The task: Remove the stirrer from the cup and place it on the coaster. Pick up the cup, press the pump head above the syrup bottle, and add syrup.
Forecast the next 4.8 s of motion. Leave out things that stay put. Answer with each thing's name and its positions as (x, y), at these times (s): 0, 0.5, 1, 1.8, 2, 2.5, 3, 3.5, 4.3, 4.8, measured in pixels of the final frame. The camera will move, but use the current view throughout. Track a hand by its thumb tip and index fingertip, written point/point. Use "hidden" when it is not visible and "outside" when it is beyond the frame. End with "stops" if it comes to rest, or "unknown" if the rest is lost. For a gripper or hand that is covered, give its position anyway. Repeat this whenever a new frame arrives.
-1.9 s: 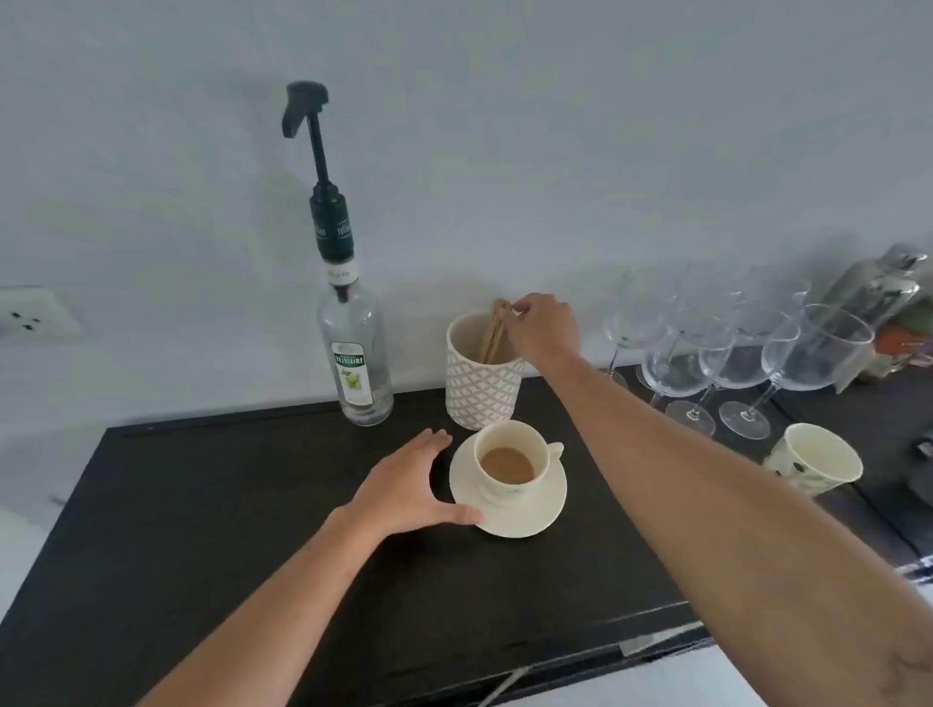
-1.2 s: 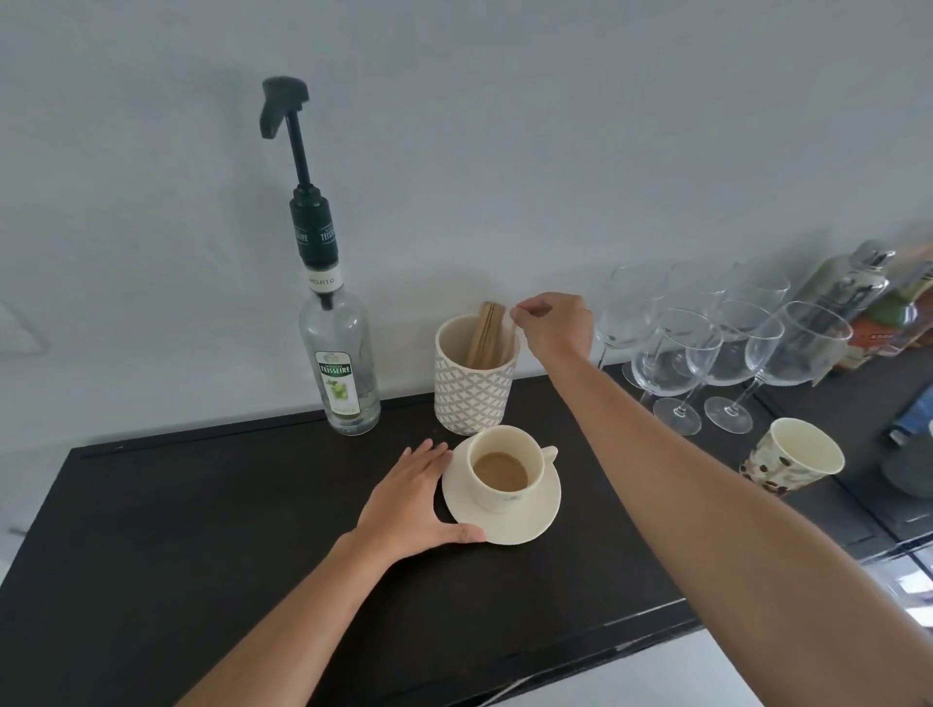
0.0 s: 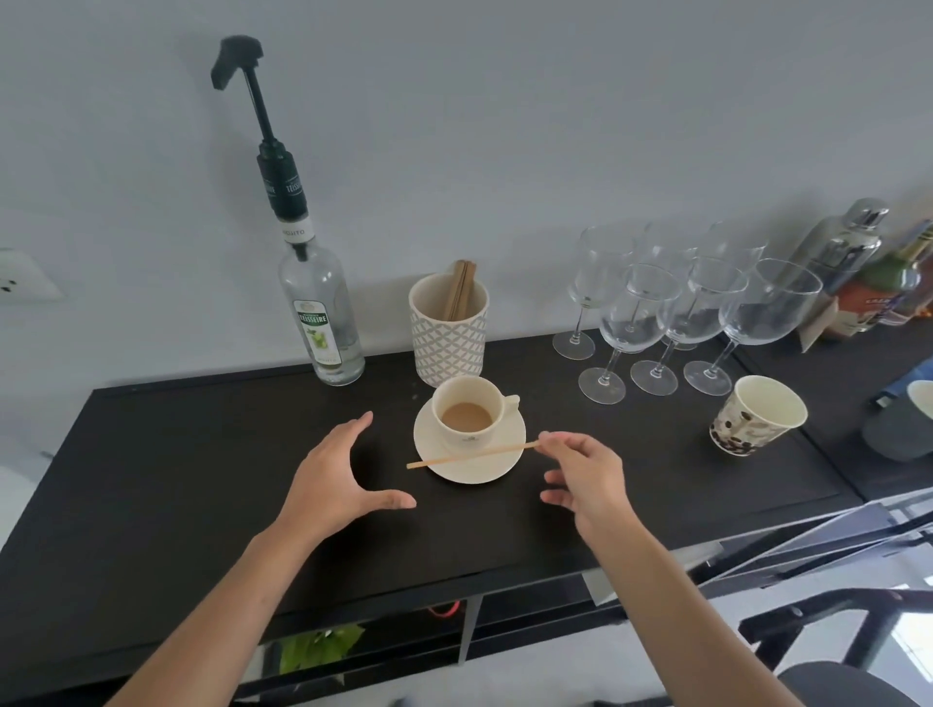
wooden stirrer: (474, 455) (466, 456) (472, 458) (466, 454) (446, 456) (354, 459) (293, 440) (270, 436) stops
cream coffee cup: (468, 413) (468, 413) (468, 413) (466, 413) (452, 415) (378, 422) (337, 409) (331, 410) (332, 408) (319, 365)
cream saucer: (469, 439) (469, 439) (469, 439) (469, 438) (455, 442) (382, 449) (338, 434) (327, 429) stops
left hand: (418, 502)/(372, 408) (434, 492)/(390, 400) (459, 489)/(414, 395) (463, 485)/(420, 386) (447, 487)/(404, 386) (372, 493)/(335, 393) (325, 479)/(297, 382) (312, 483)/(290, 378) (339, 449)/(316, 385) (326, 407)/(301, 351)
right hand: (541, 435)/(545, 437) (528, 434)/(540, 439) (543, 435)/(557, 433) (490, 480)/(528, 367) (477, 480)/(518, 368) (403, 487)/(435, 375) (358, 473)/(398, 364) (345, 474)/(394, 369) (362, 435)/(362, 390) (389, 371)/(349, 348)

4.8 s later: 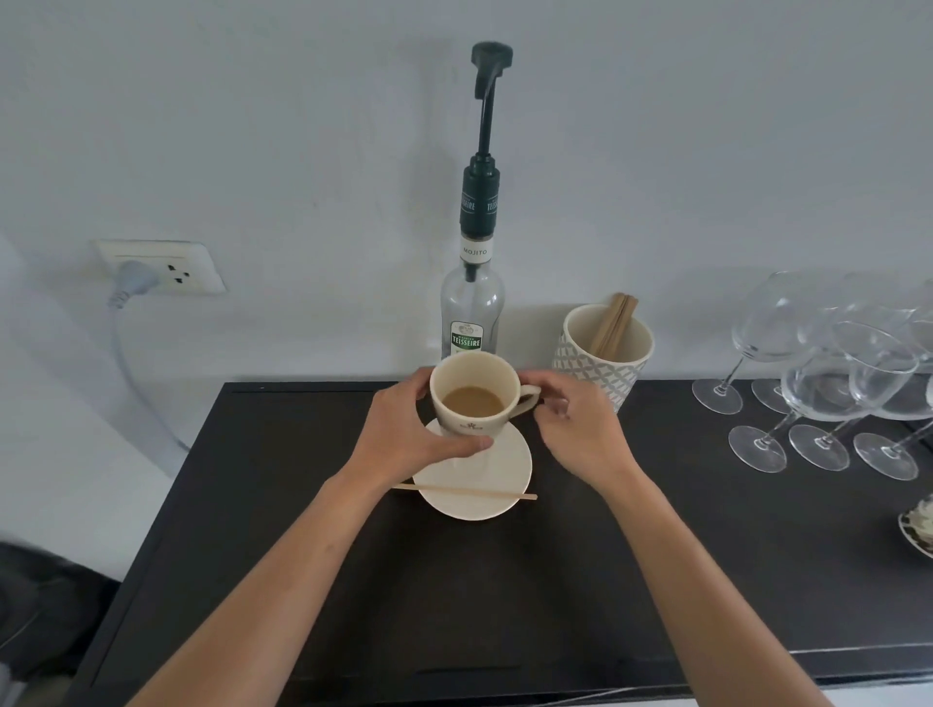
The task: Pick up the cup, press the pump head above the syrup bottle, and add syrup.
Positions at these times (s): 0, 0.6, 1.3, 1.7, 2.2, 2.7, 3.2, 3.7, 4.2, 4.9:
cream coffee cup: (474, 395) (482, 241) (478, 190) (484, 192) stops
left hand: (488, 446)/(459, 379) (502, 282)/(460, 223) (496, 222)/(459, 158) (499, 224)/(466, 158) (500, 228)/(465, 158) (500, 231)/(462, 165) (500, 227)/(467, 159) stops
right hand: (549, 412)/(509, 381) (497, 24)/(484, 31) (490, 62)/(466, 56) (491, 62)/(466, 58) (494, 54)/(468, 51) (492, 58)/(470, 58) (492, 53)/(468, 49) (491, 55)/(466, 55) (490, 53)/(467, 49) (493, 62)/(469, 59)

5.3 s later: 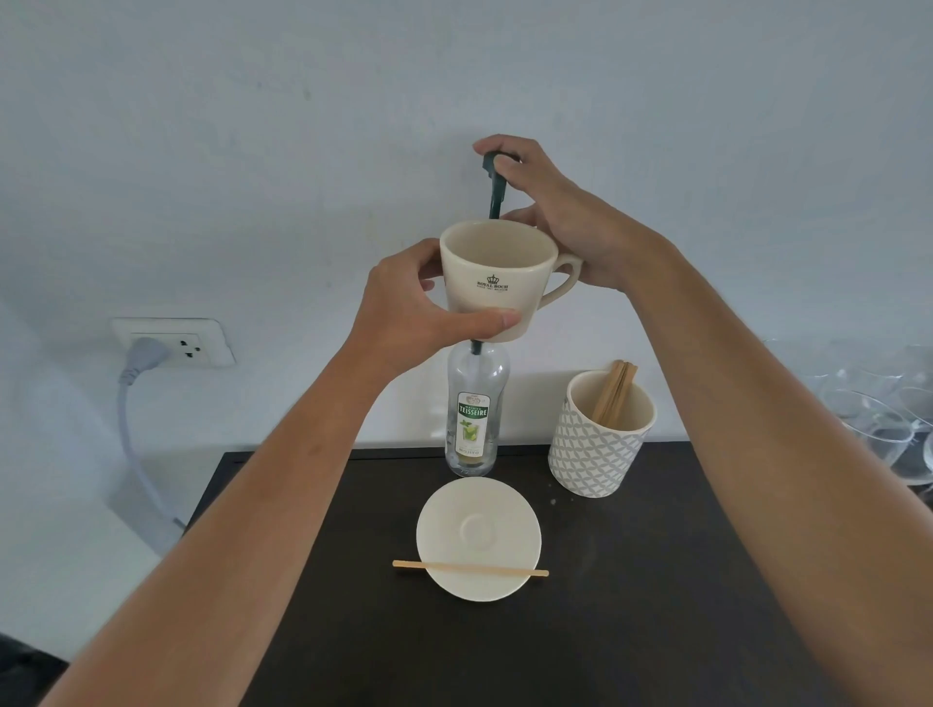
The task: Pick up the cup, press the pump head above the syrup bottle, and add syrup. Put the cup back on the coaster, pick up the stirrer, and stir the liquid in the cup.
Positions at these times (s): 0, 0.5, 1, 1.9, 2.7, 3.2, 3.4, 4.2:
cream coffee cup: (499, 277) (498, 274) (498, 275) (502, 273) (504, 315) (493, 437) (490, 466) (479, 509)
left hand: (513, 312)/(476, 245) (511, 307)/(475, 242) (511, 312)/(474, 245) (515, 309)/(476, 242) (522, 362)/(476, 289) (506, 489)/(471, 412) (509, 520)/(470, 442) (496, 552)/(459, 485)
right hand: (502, 161)/(477, 158) (500, 163)/(476, 160) (501, 165)/(476, 160) (505, 168)/(476, 164) (549, 174)/(523, 155) (546, 397)/(514, 406) (537, 434)/(502, 445) (511, 481)/(486, 475)

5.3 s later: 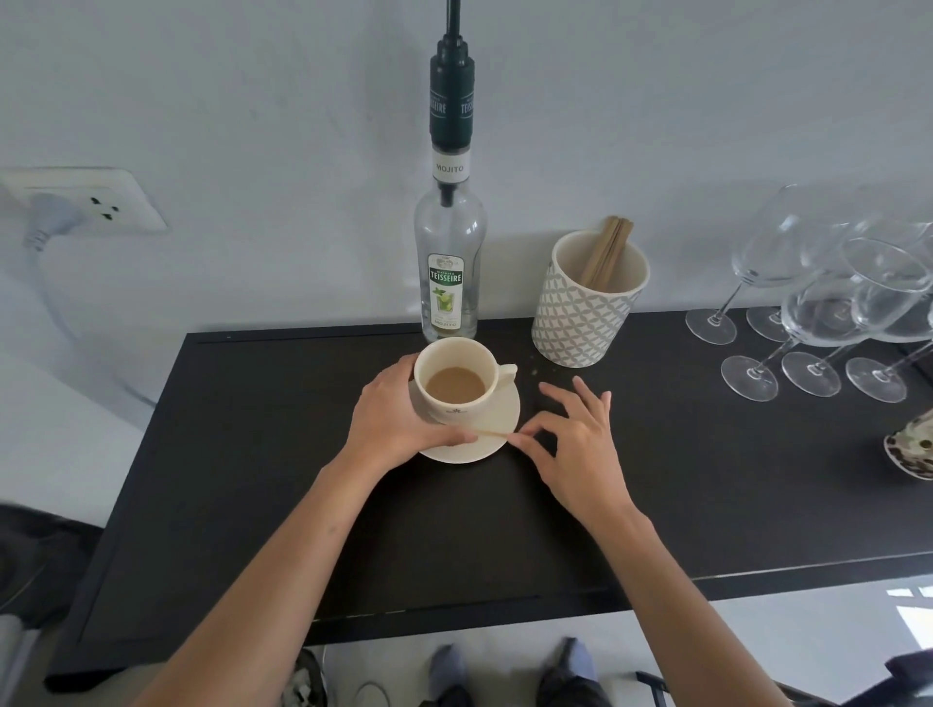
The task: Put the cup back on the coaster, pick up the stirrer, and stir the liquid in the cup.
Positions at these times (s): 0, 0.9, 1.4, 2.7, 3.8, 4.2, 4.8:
wooden stirrer: (484, 433) (461, 340) (435, 340) (420, 360) (392, 350) (398, 337) (393, 344)
left hand: (478, 435)/(439, 356) (481, 423)/(418, 362) (479, 416)/(424, 366) stops
right hand: (511, 442)/(520, 442) (498, 298)/(496, 297) (456, 301)/(454, 300) (452, 300)/(462, 306) stops

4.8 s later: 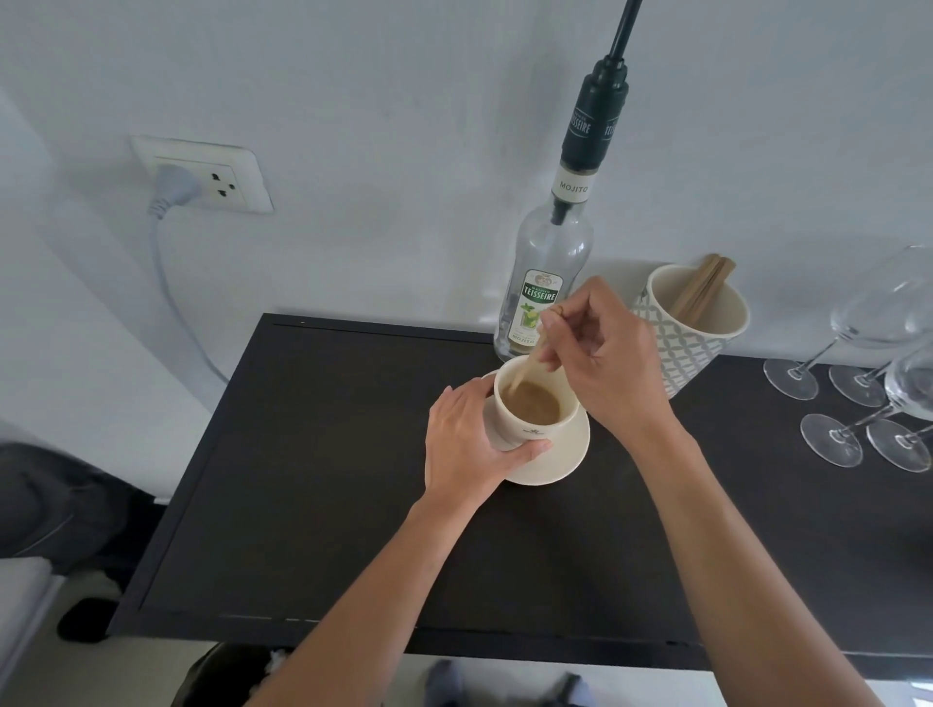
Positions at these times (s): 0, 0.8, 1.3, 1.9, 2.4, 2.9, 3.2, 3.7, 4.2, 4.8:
wooden stirrer: (528, 363) (561, 359) (525, 371) (558, 378) (534, 359) (544, 381) (549, 378) (541, 356) (527, 368) (530, 364)

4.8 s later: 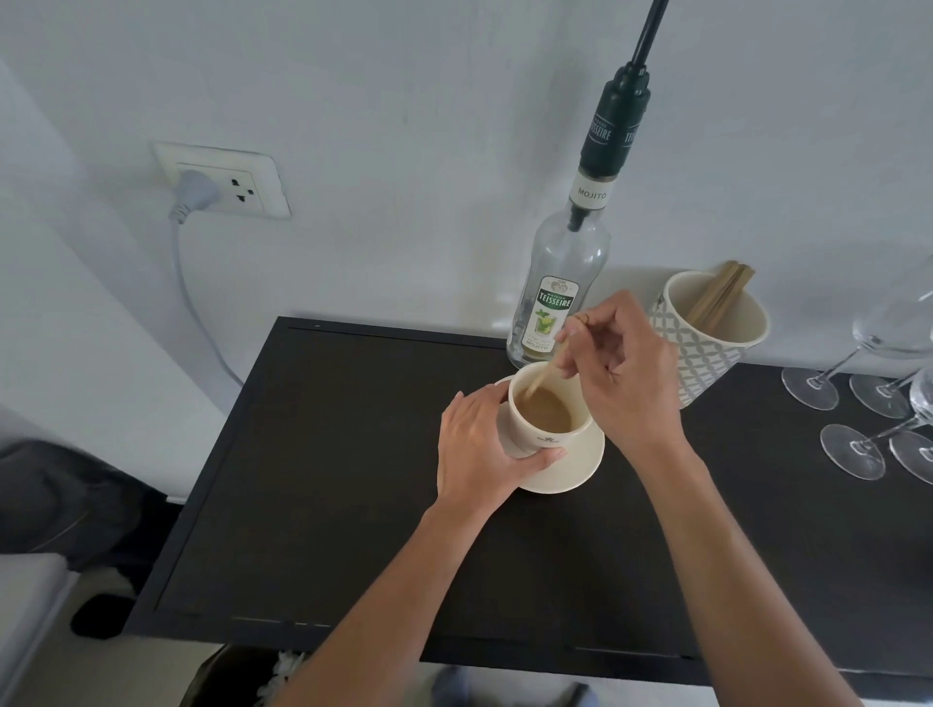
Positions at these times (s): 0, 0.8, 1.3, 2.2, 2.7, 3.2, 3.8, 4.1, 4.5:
wooden stirrer: (545, 372) (550, 384) (569, 395) (564, 391) (574, 379) (545, 371) (553, 364) (545, 369) (576, 370)
right hand: (578, 322)/(585, 334) (570, 325)/(578, 335) (578, 324)/(587, 335) (571, 327)/(581, 339) (578, 320)/(588, 333) (575, 323)/(583, 336) (578, 321)/(587, 335) (578, 322)/(587, 336) (601, 305)/(611, 314)

